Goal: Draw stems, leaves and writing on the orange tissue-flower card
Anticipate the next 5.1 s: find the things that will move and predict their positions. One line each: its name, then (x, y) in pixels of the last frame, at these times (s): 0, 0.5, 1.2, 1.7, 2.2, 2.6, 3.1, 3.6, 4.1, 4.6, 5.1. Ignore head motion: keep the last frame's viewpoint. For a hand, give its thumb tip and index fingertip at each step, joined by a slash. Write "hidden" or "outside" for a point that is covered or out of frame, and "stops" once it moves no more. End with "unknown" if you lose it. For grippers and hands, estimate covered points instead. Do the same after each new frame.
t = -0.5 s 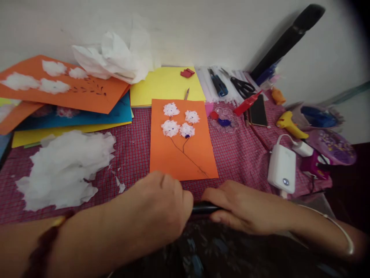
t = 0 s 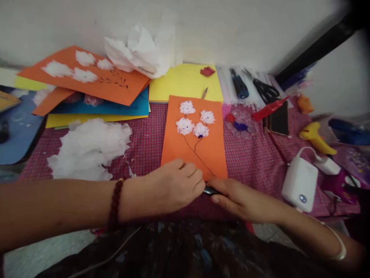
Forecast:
black brush pen with blue end: (213, 192) (208, 205) (230, 169) (299, 126) (277, 131) (268, 130) (269, 132) (260, 132) (218, 115) (212, 121) (213, 119)
black pen cap: hidden hidden (177, 169) (178, 172) (173, 175) (173, 175) (173, 175) (174, 176) (175, 178) stops
left hand: (194, 188)/(195, 184) (173, 187)/(162, 194) (173, 167)/(174, 171) (177, 169)/(177, 173) (175, 171)/(176, 173) (177, 170)/(179, 172) (175, 171)/(177, 173) (173, 170)/(179, 173) (172, 174)/(176, 177) (177, 175)/(177, 178) (177, 175)/(177, 178)
right hand: (209, 198)/(203, 199) (216, 206)/(210, 204) (234, 174)/(225, 163) (295, 123)/(291, 122) (271, 128)/(271, 131) (263, 127)/(263, 130) (263, 126)/(263, 130) (254, 127)/(256, 129) (217, 116)/(217, 113) (208, 122)/(208, 121) (209, 120)/(209, 119)

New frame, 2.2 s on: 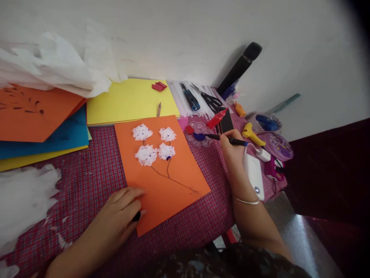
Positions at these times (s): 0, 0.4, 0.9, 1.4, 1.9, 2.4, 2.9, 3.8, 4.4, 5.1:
black brush pen with blue end: (227, 139) (220, 139) (221, 140) (215, 141) (176, 135) (172, 140) (172, 138) (166, 142) (217, 128) (163, 137)
left hand: (139, 209)/(141, 210) (140, 209)/(143, 209) (138, 211)/(141, 211) (135, 210)/(143, 211) (135, 216)/(140, 218) (141, 215)/(143, 219) (141, 215)/(142, 219) (142, 216)/(144, 219) (134, 212)/(144, 213) (135, 214)/(140, 219)
right hand: (222, 136)/(223, 139) (216, 136)/(217, 139) (216, 135)/(217, 138) (210, 137)/(212, 139) (172, 135)/(173, 132) (167, 141)/(166, 140) (167, 138)/(168, 138) (162, 145)/(163, 142) (215, 124)/(215, 125) (157, 137)/(158, 137)

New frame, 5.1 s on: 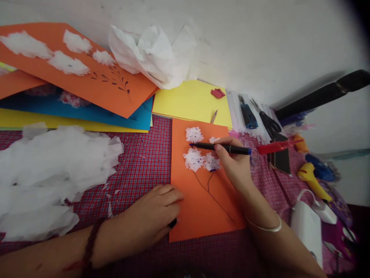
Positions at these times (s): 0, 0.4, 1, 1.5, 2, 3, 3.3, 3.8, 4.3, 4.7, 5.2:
black brush pen with blue end: (221, 148) (223, 148) (270, 154) (253, 168) (250, 169) (287, 168) (277, 165) (279, 170) (252, 166) (254, 166) (246, 165)
right hand: (215, 145)/(215, 146) (218, 145)/(219, 146) (263, 150)/(260, 147) (247, 163)/(244, 164) (243, 164)/(241, 166) (276, 161)/(278, 165) (271, 159)/(273, 163) (270, 162)/(271, 166) (246, 162)/(247, 165) (249, 161)/(251, 163) (241, 162)/(242, 163)

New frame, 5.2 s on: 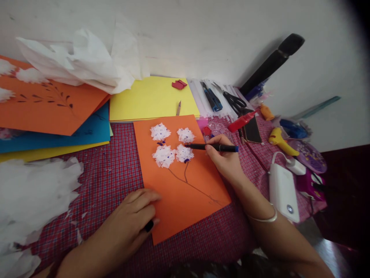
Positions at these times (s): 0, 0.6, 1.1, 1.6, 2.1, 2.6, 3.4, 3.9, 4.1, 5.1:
black brush pen with blue end: (212, 148) (252, 138) (240, 139) (223, 147) (212, 147) (259, 154) (245, 143) (239, 143) (234, 142) (249, 142)
right hand: (207, 146)/(209, 147) (245, 134)/(246, 138) (233, 134)/(235, 137) (217, 144)/(218, 144) (207, 146)/(208, 146) (255, 145)/(247, 146) (243, 138)/(243, 142) (239, 138)/(240, 141) (232, 138)/(234, 139) (254, 140)/(244, 140)

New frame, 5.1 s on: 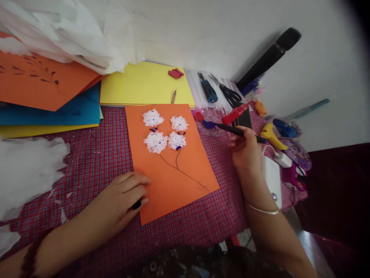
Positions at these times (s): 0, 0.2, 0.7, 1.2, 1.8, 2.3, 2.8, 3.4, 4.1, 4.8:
black brush pen with blue end: (240, 132) (232, 131) (239, 134) (220, 156) (216, 159) (212, 159) (211, 160) (212, 159) (254, 135) (234, 127)
right hand: (246, 129)/(236, 130) (232, 130)/(230, 128) (236, 132)/(236, 129) (217, 152)/(217, 153) (209, 156)/(211, 155) (205, 157)/(207, 157) (203, 158)/(206, 157) (205, 156)/(206, 157) (248, 133)/(249, 133) (230, 123)/(232, 124)

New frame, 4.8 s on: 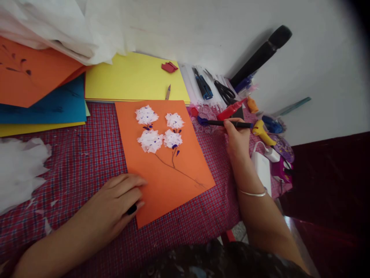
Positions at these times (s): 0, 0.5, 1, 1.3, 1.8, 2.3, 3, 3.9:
black brush pen with blue end: (228, 124) (223, 125) (208, 148) (206, 148) (208, 147) (202, 150) (237, 131) (223, 126)
left hand: (138, 199)/(144, 199) (139, 199)/(144, 201) (139, 200)/(143, 203) (139, 200)/(141, 204) (139, 200)/(141, 205) (139, 201)/(141, 205) (139, 199)/(143, 200) (139, 200)/(139, 203)
right hand: (225, 120)/(226, 121) (222, 122)/(225, 123) (204, 147)/(205, 147) (199, 147)/(199, 147) (201, 146)/(202, 147) (196, 150)/(197, 150) (234, 128)/(235, 131) (224, 122)/(221, 122)

